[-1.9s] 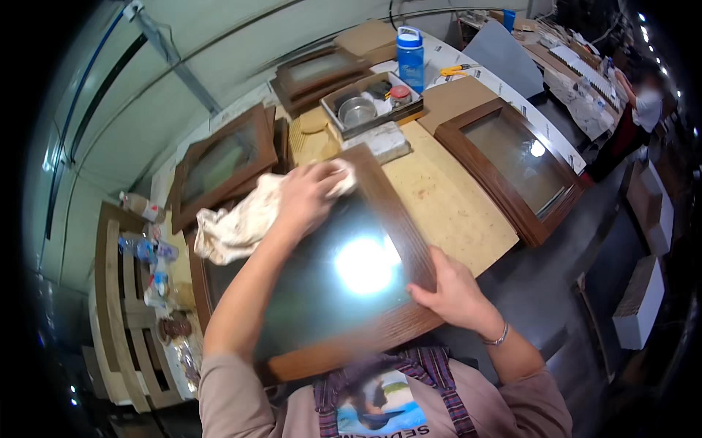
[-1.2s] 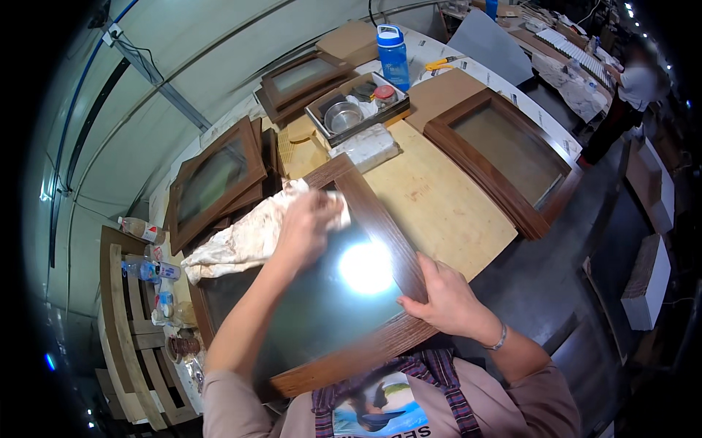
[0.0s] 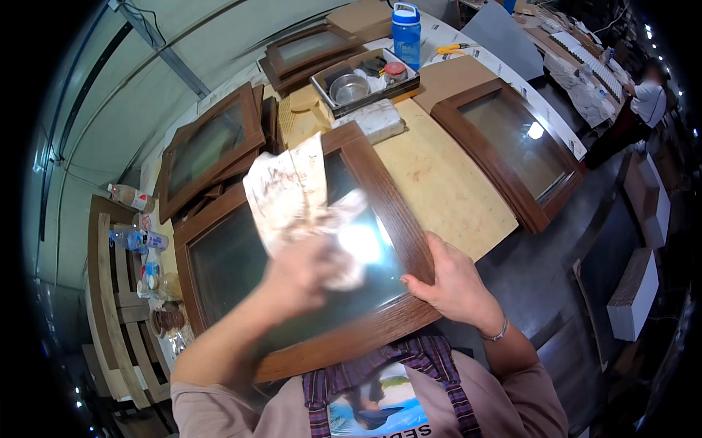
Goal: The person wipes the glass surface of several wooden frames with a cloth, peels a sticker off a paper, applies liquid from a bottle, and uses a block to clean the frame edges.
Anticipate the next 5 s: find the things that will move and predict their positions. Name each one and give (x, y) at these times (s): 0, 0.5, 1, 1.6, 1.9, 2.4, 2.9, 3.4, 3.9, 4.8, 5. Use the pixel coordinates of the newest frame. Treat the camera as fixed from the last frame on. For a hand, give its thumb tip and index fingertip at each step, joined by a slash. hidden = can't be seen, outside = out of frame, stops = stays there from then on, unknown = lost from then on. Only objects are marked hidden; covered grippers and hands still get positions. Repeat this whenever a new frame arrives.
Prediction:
stained white cloth: (298, 208) (264, 203) (251, 201) (258, 165) (270, 181) (251, 193) (142, 295) (255, 291) (256, 298) (199, 293) (197, 318)
wooden frame with glass pane: (302, 257) (293, 263) (297, 261) (295, 260) (297, 258) (297, 259) (284, 270) (296, 265) (298, 256) (288, 267) (289, 269)
left hand: (325, 269)/(349, 255) (326, 233)/(340, 207) (287, 246)/(308, 230) (279, 166)/(293, 142) (276, 184)/(296, 173) (248, 207)/(265, 196) (131, 276)/(136, 256) (343, 310)/(343, 254) (388, 301)/(403, 259) (200, 304)/(204, 286) (224, 325)/(235, 308)
right hand: (407, 276)/(425, 237) (409, 276)/(422, 237) (412, 272)/(424, 234) (410, 271)/(422, 234) (407, 276)/(422, 234) (411, 277)/(425, 235) (376, 193)/(401, 173) (359, 176)/(387, 165) (361, 172)/(387, 159) stops

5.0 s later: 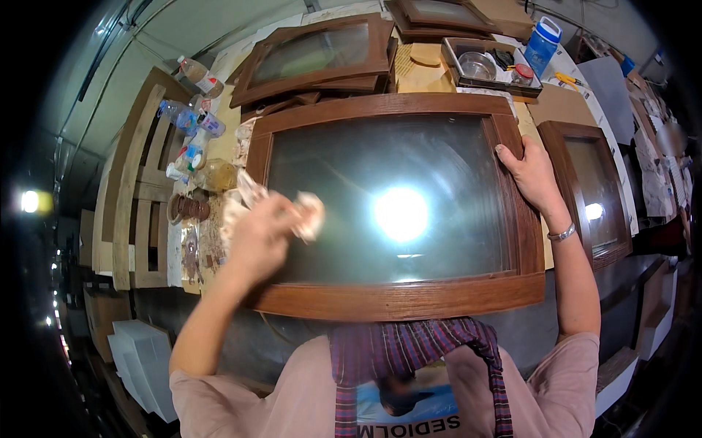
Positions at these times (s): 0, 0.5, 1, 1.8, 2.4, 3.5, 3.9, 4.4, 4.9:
stained white cloth: (263, 208) (268, 232) (256, 219) (287, 216) (301, 206) (318, 209) stops
wooden frame with glass pane: (389, 199) (395, 198) (387, 198) (407, 186) stops
yellow sticker backing sheet: hidden hidden hidden (439, 87) (430, 91) (518, 237) (565, 265) (557, 279) (558, 276)
left hand: (282, 228)/(308, 215) (292, 262)/(324, 264) (261, 223)/(271, 212) (291, 200)/(293, 175) (359, 223)/(357, 186) (471, 252)/(471, 226) (494, 233)/(460, 159) (510, 254)/(513, 211) (516, 254)/(532, 220)
right hand: (498, 147)/(513, 148) (501, 147)/(516, 147) (498, 150)/(499, 153) (516, 153)/(522, 165) (445, 91)/(437, 88) (547, 195)/(536, 178) (558, 225)/(577, 192) (544, 264)/(563, 237) (544, 258)/(553, 228)

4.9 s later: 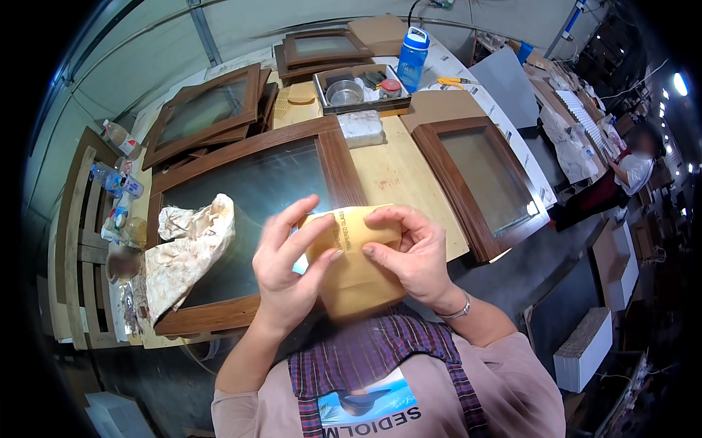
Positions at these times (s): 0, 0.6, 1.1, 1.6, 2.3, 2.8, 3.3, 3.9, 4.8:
yellow sticker backing sheet: (353, 261) (369, 269) (371, 269) (379, 248) (377, 248) (377, 267) (373, 280) (401, 274) (450, 255)
small round clear sticker: hidden hidden hidden hidden hidden hidden hidden (297, 237) (339, 259)
left hand: (333, 252)/(327, 217) (353, 268)/(350, 243) (358, 267)/(361, 240) (351, 248)/(352, 221) (345, 250)/(355, 234) (346, 261)/(355, 250) (349, 266)/(353, 264) (298, 233)/(301, 238) (327, 245)/(331, 244)
right hand: (365, 250)/(366, 219) (381, 248)/(378, 215) (386, 248)/(375, 219) (378, 239)/(394, 184) (369, 253)/(359, 237) (374, 262)/(361, 255) (375, 279)/(357, 270) (407, 272)/(392, 259) (456, 245)/(449, 231)

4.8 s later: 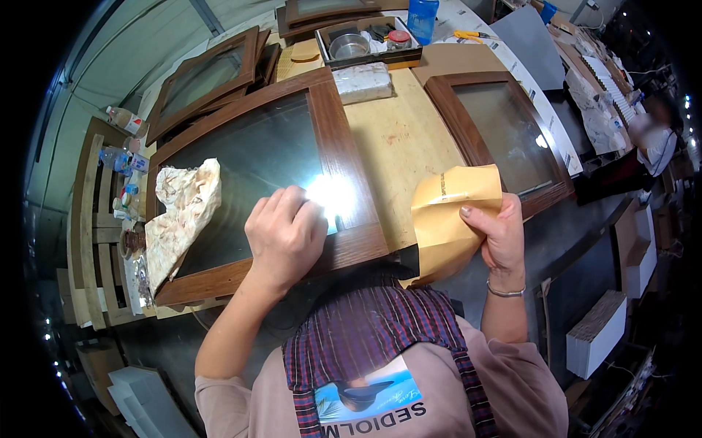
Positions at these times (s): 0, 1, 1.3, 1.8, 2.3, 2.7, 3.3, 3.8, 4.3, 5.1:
stained white cloth: (183, 217) (183, 217) (183, 217) (183, 217) (183, 257) (201, 286) (364, 228) (463, 139) (478, 195) (434, 233)
wooden frame with glass pane: (258, 181) (258, 181) (258, 181) (258, 181) (251, 184) (252, 202) (474, 131) (519, 137) (510, 136) (503, 136)
yellow sticker backing sheet: (452, 221) (463, 134) (384, 48) (330, 79) (324, 86) stops
small round clear sticker: (327, 222) (331, 219) hidden hidden hidden (327, 254) hidden hidden hidden hidden
left hand: (315, 207)/(316, 206) (346, 259)/(329, 215) (337, 269)/(330, 241) (309, 250)/(308, 229) (209, 299)/(207, 282) (222, 308)/(231, 296) (413, 198)/(417, 165) (492, 159)/(491, 141) (514, 170)/(523, 180) (465, 211)/(465, 203)
right hand: (463, 209)/(455, 192) (494, 106)/(485, 94) (408, 39)/(402, 36) (332, 93)/(333, 102) (327, 126)/(333, 123) (351, 133)/(346, 125) (567, 199)/(561, 186) (564, 188)/(564, 180) (552, 194)/(551, 204) (459, 194)/(441, 191)

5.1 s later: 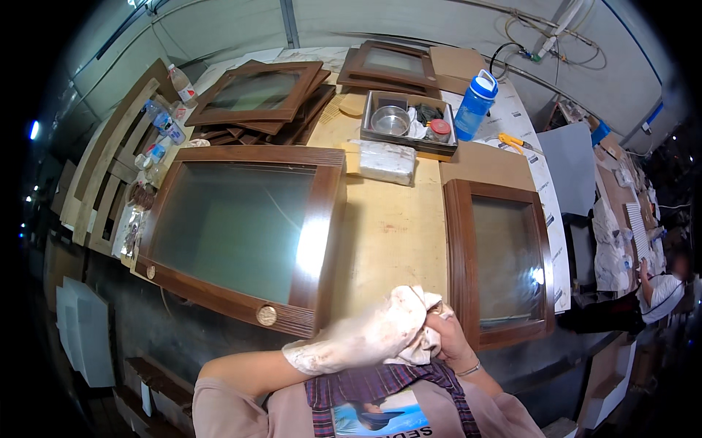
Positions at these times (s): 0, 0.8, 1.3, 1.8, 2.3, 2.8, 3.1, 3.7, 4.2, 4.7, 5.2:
stained white cloth: (384, 332) (300, 340) (284, 318) stops
yellow sticker backing sheet: (351, 160) (351, 160) (351, 160) (351, 160) (339, 165) (335, 163) (334, 165) (335, 167) (336, 168) (337, 166) (345, 162)
left hand: (414, 328)/(421, 319) (232, 339)/(254, 289) (250, 302)/(252, 292) (300, 129)/(295, 141) (351, 134)/(355, 131) (353, 134)/(357, 130) (351, 135)/(355, 136) (352, 133)/(356, 127) (352, 129)/(351, 133) (351, 127)/(349, 130) (364, 115)/(361, 120)
right hand: (417, 311)/(403, 302) (264, 351)/(269, 312) (361, 184)/(356, 186) (358, 173)/(358, 185) (346, 177)/(343, 179) (345, 178)/(342, 179) (343, 180)/(339, 182) (341, 185)/(337, 185) (340, 186)/(336, 186) (345, 181)/(341, 181) (361, 173)/(358, 169)

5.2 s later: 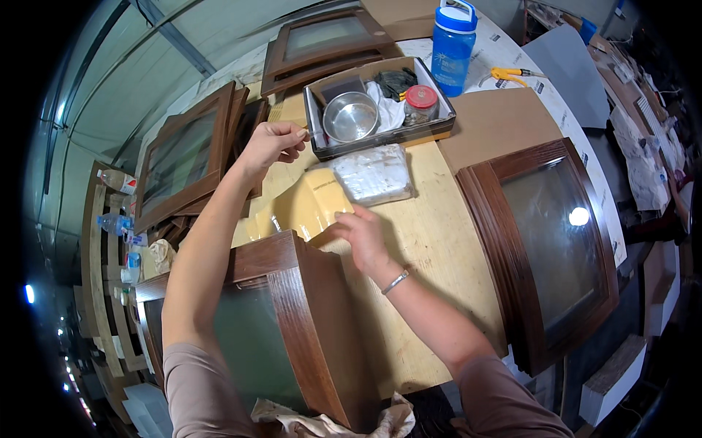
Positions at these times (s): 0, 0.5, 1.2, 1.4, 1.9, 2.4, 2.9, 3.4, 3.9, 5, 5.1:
yellow sticker backing sheet: (311, 205) (340, 192) (351, 204) (352, 206) (369, 212) (371, 213) (371, 213) (370, 210) (379, 208) (378, 231) (376, 231)
small round clear sticker: (306, 137) (328, 181) (337, 183) (340, 188) hidden hidden hidden hidden hidden hidden hidden
left hand: (304, 133)/(304, 141) (322, 170)/(316, 174) (338, 179)/(324, 183) (337, 185)/(321, 189) (352, 199)/(336, 192) (352, 183)/(343, 190) (362, 209)/(351, 173) (371, 211)/(355, 169) (355, 192)/(351, 190) (364, 224)/(366, 195) (364, 223)/(366, 194)
right hand: (338, 213)/(332, 207) (381, 186)/(365, 166) (398, 199)/(378, 176) (400, 204)/(384, 182) (413, 216)/(395, 197) (414, 218)/(398, 197) (414, 213)/(396, 189) (416, 212)/(398, 187) (421, 221)/(404, 194) (378, 210)/(379, 213) (378, 209)/(379, 213)

